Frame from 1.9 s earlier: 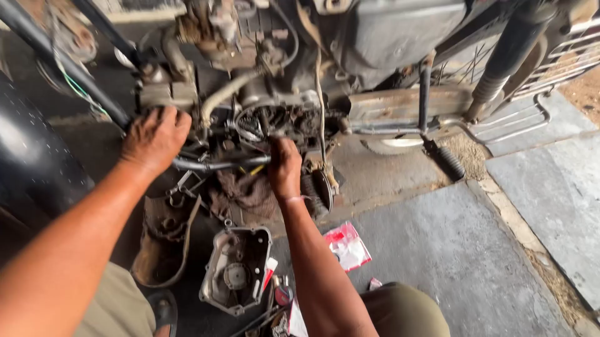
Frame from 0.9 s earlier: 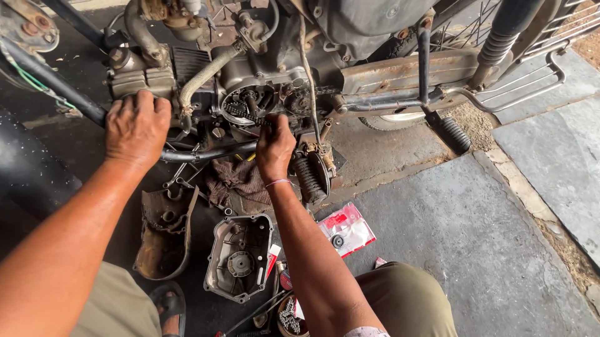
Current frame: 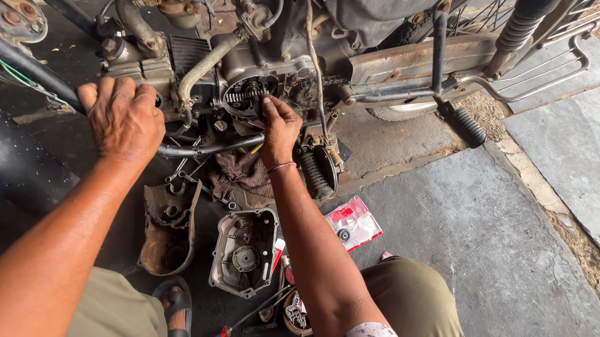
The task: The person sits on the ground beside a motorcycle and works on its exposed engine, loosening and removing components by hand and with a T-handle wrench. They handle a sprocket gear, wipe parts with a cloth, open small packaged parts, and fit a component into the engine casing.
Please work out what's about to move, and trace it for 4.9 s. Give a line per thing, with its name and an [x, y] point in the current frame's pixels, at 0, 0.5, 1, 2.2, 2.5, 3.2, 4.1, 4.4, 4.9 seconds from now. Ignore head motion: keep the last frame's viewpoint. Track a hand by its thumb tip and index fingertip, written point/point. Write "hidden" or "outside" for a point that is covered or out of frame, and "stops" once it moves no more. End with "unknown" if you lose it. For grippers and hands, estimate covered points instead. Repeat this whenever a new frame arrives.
metal timing chain: [244, 95] [244, 95] [247, 91] [251, 91] [251, 89] [259, 91] stops
left hand: [148, 106]/[144, 102] [145, 96]/[131, 93] [128, 98]/[113, 85] [117, 98]/[107, 93] [118, 100]/[108, 89] [142, 97]/[134, 96] [148, 93]/[140, 78] [149, 99]/[152, 102] [163, 106]/[164, 105]
right hand: [267, 99]/[265, 94] [271, 102]/[264, 97] [273, 100]/[270, 93] [251, 115]/[270, 93] [255, 114]/[266, 94] [180, 149]/[167, 101] [164, 161]/[165, 95] [171, 163]/[164, 104] [167, 161]/[166, 104]

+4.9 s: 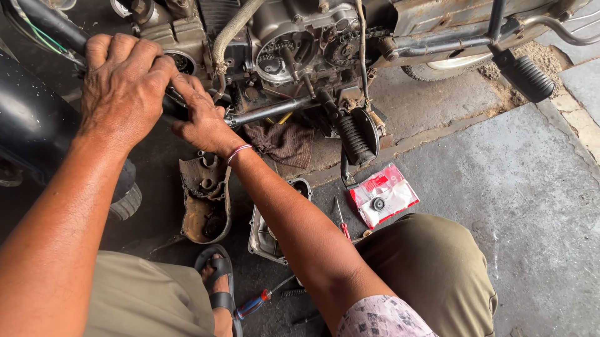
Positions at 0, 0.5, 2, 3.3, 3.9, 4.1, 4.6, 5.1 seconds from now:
left hand: [163, 68]/[164, 68] [161, 70]/[159, 66] [164, 71]/[155, 67] [151, 55]/[136, 62] [144, 54]/[139, 61] [150, 54]/[140, 60] [151, 62]/[144, 78] [146, 69]/[137, 67]
right hand: [175, 131]/[168, 67] [181, 124]/[173, 63] [180, 125]/[167, 84] [264, 133]/[255, 126] [261, 137]/[255, 132] [240, 131]/[233, 119] [189, 106]/[188, 65] [184, 105]/[176, 62]

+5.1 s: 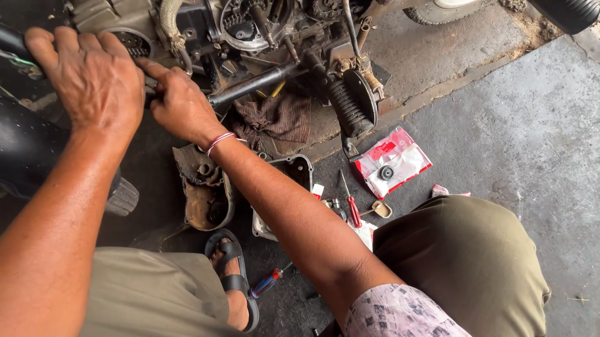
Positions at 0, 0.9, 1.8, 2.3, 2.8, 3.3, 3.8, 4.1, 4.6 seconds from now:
small black roller wheel: [386, 172] [386, 172] [386, 172] [386, 172] [397, 167] [405, 163] [229, 93] [148, 35] [144, 21]
left hand: [107, 67]/[96, 66] [123, 74]/[112, 71] [114, 66]/[136, 44] [113, 75]/[118, 67] unknown
right hand: [158, 104]/[137, 55] [164, 123]/[127, 69] [180, 129]/[147, 64] [231, 163]/[210, 118] [375, 150]/[380, 137] [393, 165]/[401, 160] [231, 95]/[232, 86] [163, 49]/[176, 47] [156, 39]/[169, 45]

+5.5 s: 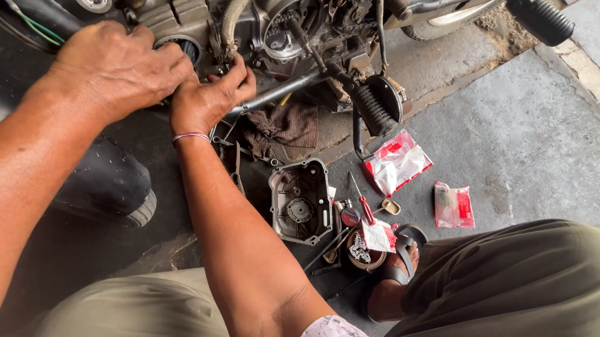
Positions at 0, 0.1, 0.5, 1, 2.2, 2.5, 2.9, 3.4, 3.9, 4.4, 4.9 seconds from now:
small black roller wheel: [188, 51] [194, 51] [201, 54] [199, 44] hidden hidden hidden hidden hidden hidden hidden
left hand: [160, 67]/[161, 58] [162, 68]/[162, 59] [163, 68]/[162, 60] [161, 60]/[167, 51] [157, 67]/[168, 53] [143, 59]/[143, 60] [142, 76]/[140, 67] [143, 78]/[139, 71] [159, 101]/[146, 68] [160, 93]/[160, 67] [149, 75]/[147, 76]
right hand: [196, 73]/[242, 53] [197, 73]/[239, 52] [196, 71]/[236, 53] [193, 61]/[238, 50] [190, 55]/[222, 64] [239, 75]/[259, 62] [232, 73]/[248, 37] [222, 78]/[230, 38] [218, 79]/[225, 43] [230, 80]/[232, 63] [240, 85]/[240, 51]

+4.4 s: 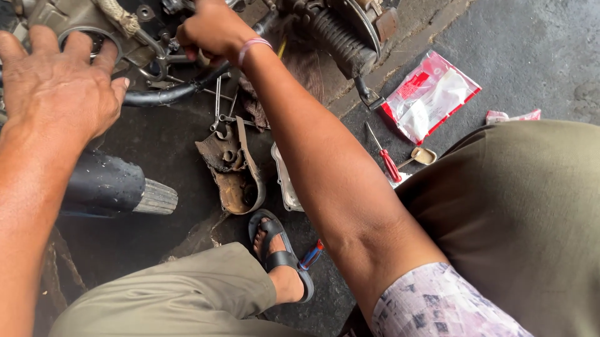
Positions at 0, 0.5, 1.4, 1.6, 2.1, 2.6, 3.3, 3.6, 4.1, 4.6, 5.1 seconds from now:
left hand: [116, 78]/[106, 47] [93, 62]/[94, 64] [105, 56]/[95, 41] [107, 53]/[97, 39] [110, 53]/[105, 40] [110, 44]/[105, 40] [107, 44]/[100, 41] [107, 42]/[102, 43] [113, 51]/[106, 46] [112, 50]/[109, 49] [111, 54]/[107, 51]
right hand: [183, 37]/[181, 14] [198, 39]/outside [197, 21]/[202, 30] [195, 18]/[198, 24] [200, 10]/[211, 26] [201, 17]/outside [196, 10]/outside [200, 10]/outside [201, 10]/[208, 25] outside/[207, 14] [201, 6]/[213, 26]

